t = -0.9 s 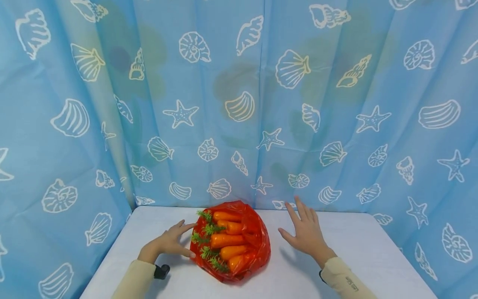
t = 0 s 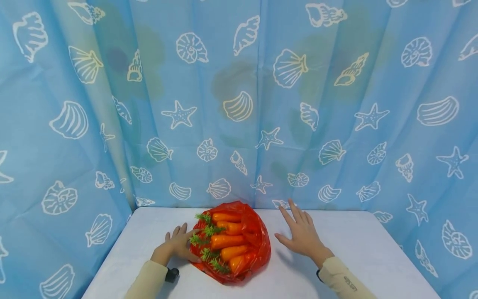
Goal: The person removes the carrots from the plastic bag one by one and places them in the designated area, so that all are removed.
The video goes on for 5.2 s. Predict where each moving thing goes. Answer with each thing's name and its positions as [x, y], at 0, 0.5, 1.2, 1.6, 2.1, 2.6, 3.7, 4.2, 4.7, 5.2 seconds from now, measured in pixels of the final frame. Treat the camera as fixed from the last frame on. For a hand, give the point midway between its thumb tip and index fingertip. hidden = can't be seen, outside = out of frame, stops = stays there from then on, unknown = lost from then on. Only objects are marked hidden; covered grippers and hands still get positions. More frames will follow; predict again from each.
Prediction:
right hand: [280, 218] [278, 219] [262, 221] [251, 223] [240, 224] [233, 229] [216, 237] [214, 237] [220, 241] [219, 239]

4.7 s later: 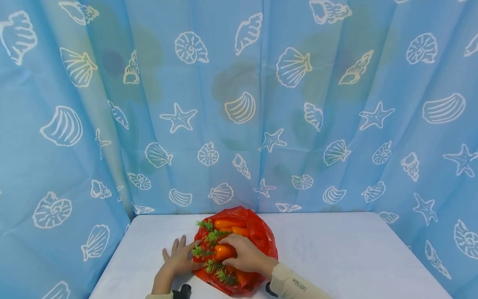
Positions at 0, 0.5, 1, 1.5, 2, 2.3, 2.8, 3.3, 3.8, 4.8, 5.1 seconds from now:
orange carrot with green top: [228, 252] [227, 251] [223, 243] [224, 239] [234, 229] [242, 225] [250, 225] [256, 226] [262, 224] [278, 219] [279, 222]
right hand: [224, 248] [223, 247] [219, 236] [221, 232] [230, 221] [236, 217] [244, 218] [250, 218] [257, 216] [272, 210] [274, 213]

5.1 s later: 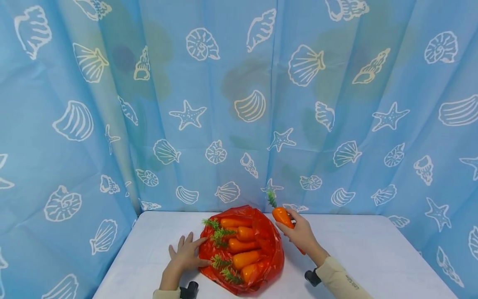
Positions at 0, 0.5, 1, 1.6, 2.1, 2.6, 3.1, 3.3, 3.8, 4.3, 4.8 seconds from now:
orange carrot with green top: [287, 223] [289, 223] [290, 225] [293, 221] [295, 227] [296, 228] [295, 233] [295, 234] stops
right hand: [281, 213] [284, 215] [286, 215] [291, 212] [291, 213] [293, 216] [292, 221] stops

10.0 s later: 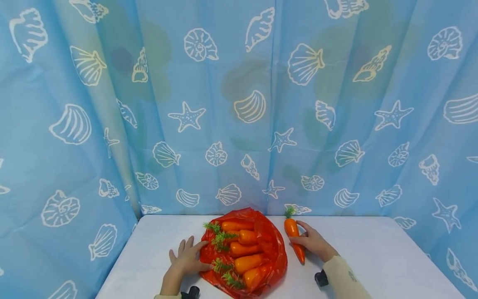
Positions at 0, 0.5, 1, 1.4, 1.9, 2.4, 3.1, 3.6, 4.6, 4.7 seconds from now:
orange carrot with green top: [295, 238] [293, 238] [290, 238] [284, 234] stops
right hand: [294, 228] [295, 227] [297, 223] [300, 222] [303, 216] [301, 212] [287, 210] [270, 212] [243, 217] [242, 218]

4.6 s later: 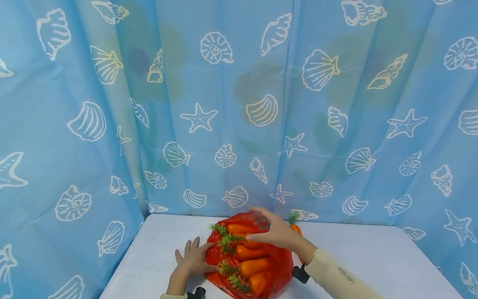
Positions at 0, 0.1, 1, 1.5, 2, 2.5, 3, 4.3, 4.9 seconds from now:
right hand: [251, 220] [250, 221] [244, 222] [248, 228] [252, 232] [255, 232] [259, 233] [260, 239] [260, 241]

